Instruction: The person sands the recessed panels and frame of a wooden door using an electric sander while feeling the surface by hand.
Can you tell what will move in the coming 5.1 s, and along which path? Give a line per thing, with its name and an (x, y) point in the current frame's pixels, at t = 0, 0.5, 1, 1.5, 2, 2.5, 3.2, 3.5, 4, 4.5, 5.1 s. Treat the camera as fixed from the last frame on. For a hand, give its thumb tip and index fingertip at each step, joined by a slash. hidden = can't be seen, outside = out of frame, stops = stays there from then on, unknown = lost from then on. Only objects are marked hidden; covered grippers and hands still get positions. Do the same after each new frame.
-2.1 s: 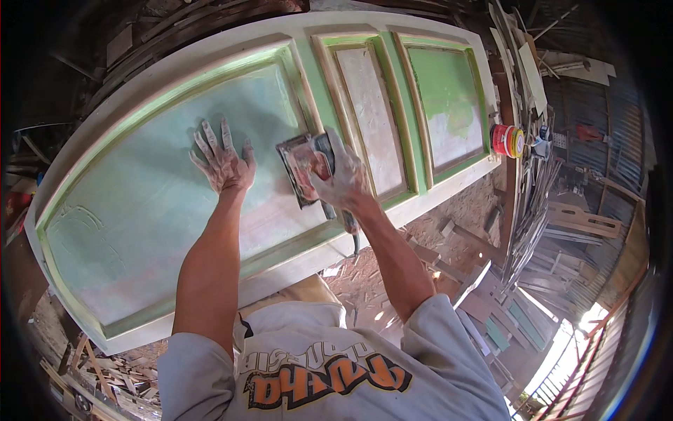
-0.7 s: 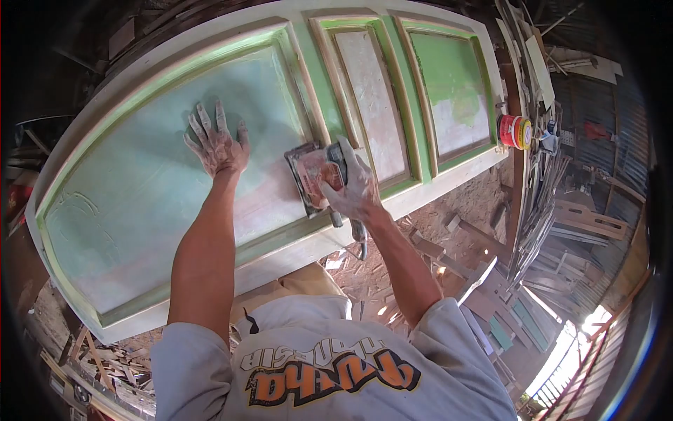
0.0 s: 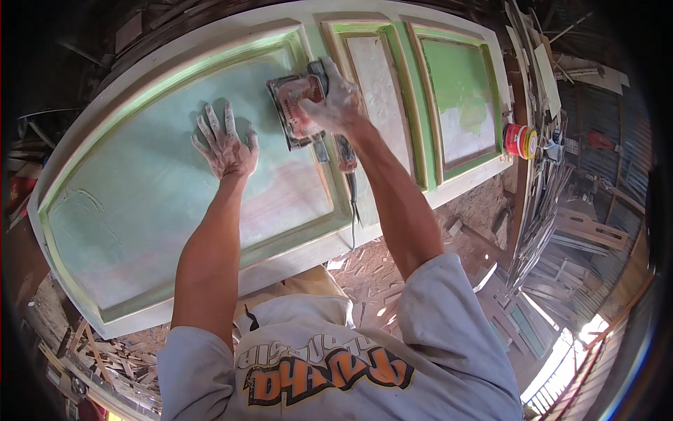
red and gray electric sander: (302, 107) (326, 179) (327, 182) (304, 111) (291, 71) (315, 143) (332, 197) (319, 156) (293, 80) (295, 87) (325, 179)
right hand: (307, 103)/(326, 63) (331, 186)/(351, 140) (333, 187)/(352, 143) (312, 105)/(328, 66) (292, 58)/(307, 26) (320, 143)/(342, 101) (338, 200)/(357, 157) (327, 154)/(346, 113) (290, 72)/(315, 37) (296, 77)/(316, 42) (330, 179)/(351, 137)

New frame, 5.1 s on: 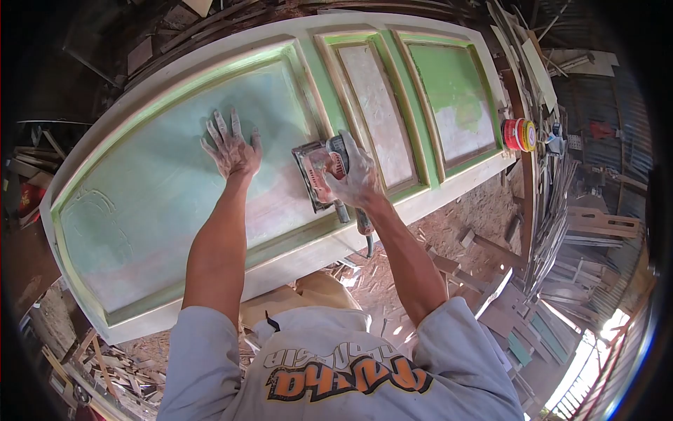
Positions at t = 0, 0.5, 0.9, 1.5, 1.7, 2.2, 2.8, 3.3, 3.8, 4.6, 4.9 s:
red and gray electric sander: (325, 173) (304, 163) (275, 99) (285, 182) (320, 205) (293, 133) (276, 105) (271, 85) (263, 81) (304, 177) (312, 218)
left hand: (252, 131)/(232, 109) (243, 176)/(232, 153) (209, 223)/(198, 200) (298, 182)/(294, 146) (329, 212)/(330, 183) (302, 120)/(297, 101) (291, 93)/(279, 74) (293, 71)/(278, 53) (283, 64)/(270, 49) (318, 184)/(306, 161) (327, 226)/(319, 200)
right hand: (330, 172)/(346, 131) (298, 165)/(314, 124) (261, 106)/(280, 73) (357, 200)/(379, 191) (391, 194)/(412, 189) (397, 200)/(411, 194) stops

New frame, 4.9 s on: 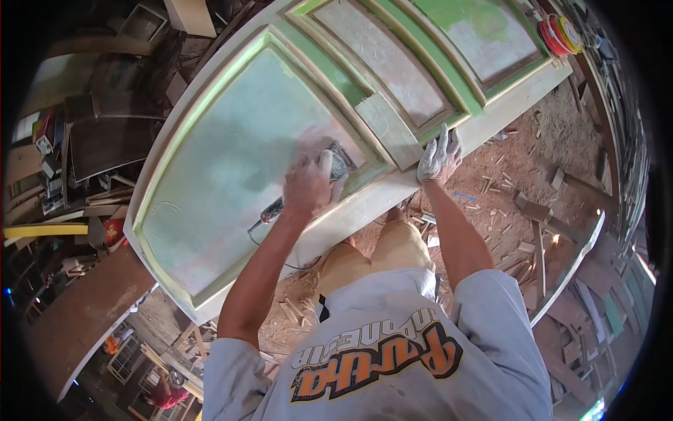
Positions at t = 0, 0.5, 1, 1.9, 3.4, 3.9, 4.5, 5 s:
red and gray electric sander: (324, 173) (307, 118) (310, 150) (247, 225) (286, 215) (230, 267) (255, 250) (304, 217)
left hand: (342, 177)/(326, 154) (319, 104)/(297, 96) (316, 130)/(285, 126) (230, 212)/(234, 217) (309, 303)/(314, 301) (278, 311)/(285, 308) (254, 303)/(254, 298) (289, 278)/(284, 270)
right hand: (430, 140)/(445, 124) (430, 143)/(444, 126) (368, 189)/(375, 150) (257, 242)/(240, 212) (297, 218)/(280, 203) (237, 269)/(224, 257) (267, 252)/(248, 239) (319, 221)/(303, 203)

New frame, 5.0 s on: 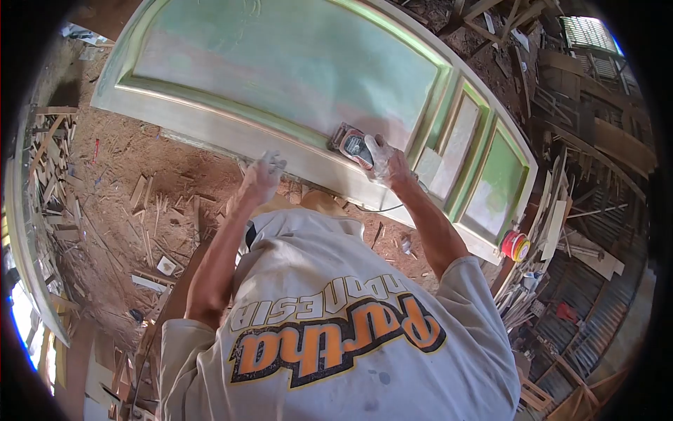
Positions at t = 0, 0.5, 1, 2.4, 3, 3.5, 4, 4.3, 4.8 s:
red and gray electric sander: (354, 147) (371, 157) (338, 138) (200, 88) (154, 77) (128, 73) (131, 73) (158, 78) (226, 96)
left hand: (283, 163)/(278, 153) (291, 183)/(283, 172) (250, 174)/(246, 168) (149, 208)/(152, 207) (116, 203)/(119, 208) (123, 215)/(125, 217) (111, 209)/(114, 210) (119, 197)/(122, 199) (143, 190)/(143, 189)
right hand: (359, 161)/(368, 142) (370, 176)/(370, 151) (338, 164)/(339, 137) (200, 114)/(195, 86) (154, 102)/(150, 78) (126, 94)/(125, 72) (128, 94)/(126, 73) (157, 100)/(152, 80) (225, 118)/(218, 96)

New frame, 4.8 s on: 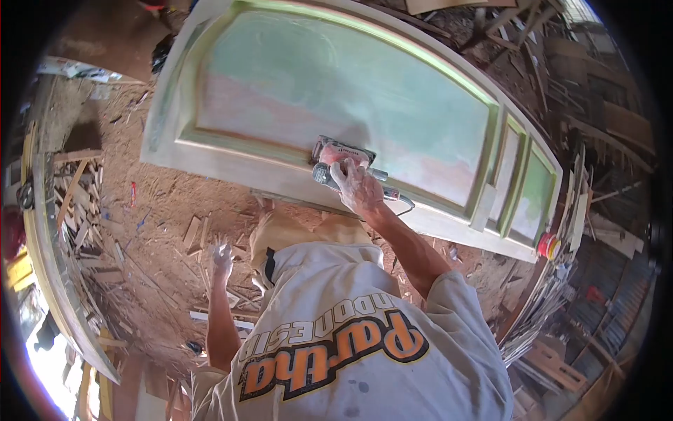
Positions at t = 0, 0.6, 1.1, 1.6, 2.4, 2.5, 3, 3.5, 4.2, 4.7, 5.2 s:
red and gray electric sander: (343, 163) (429, 194) (458, 207) (434, 196) (460, 208) (461, 208) (441, 198) (390, 178) (291, 146) (222, 132) (200, 128)
left hand: (228, 243)/(225, 241) (248, 239)/(244, 238) (246, 242)/(243, 240) (239, 243)/(233, 241) (245, 246)/(239, 244) (244, 248)/(238, 245) (243, 250)/(241, 249) (225, 247)/(223, 246) (186, 237)/(185, 235) (179, 252)/(178, 252) (178, 260)/(179, 260)
right hand: (342, 184)/(336, 165) (429, 215)/(430, 199) (458, 226)/(462, 211) (433, 219)/(435, 201) (459, 229)/(462, 212) (460, 229)/(464, 213) (442, 220)/(445, 203) (391, 205)/(387, 183) (293, 168)/(284, 150) (219, 154)/(210, 133) (194, 143)/(187, 126)

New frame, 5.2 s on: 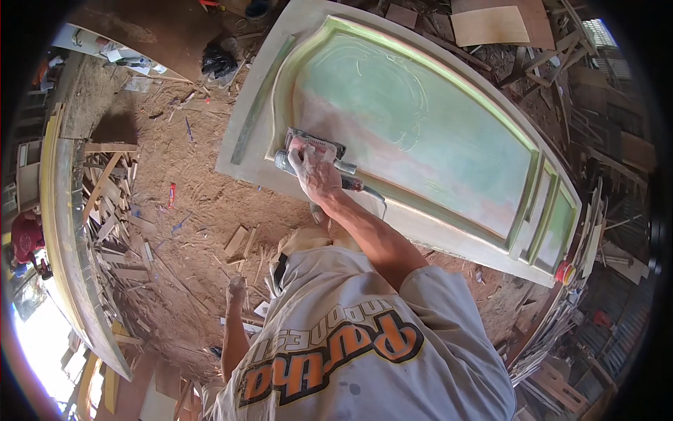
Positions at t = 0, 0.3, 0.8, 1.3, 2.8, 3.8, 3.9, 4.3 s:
red and gray electric sander: (311, 154) (346, 167) (422, 198) (473, 222) (482, 228) (388, 184) (372, 177) (325, 160)
left hand: (243, 275)/(243, 274) (247, 267)/(246, 265) (304, 221)/(293, 211) (401, 214)/(395, 188) (343, 239)/(325, 218) (260, 246)/(240, 236) (253, 251)/(232, 239) (244, 260)/(226, 251)
right hand: (302, 168)/(298, 149) (338, 180)/(333, 161) (417, 211)/(413, 196) (471, 237)/(469, 225) (478, 246)/(482, 231) (384, 199)/(381, 184) (366, 192)/(363, 176) (318, 175)/(312, 154)

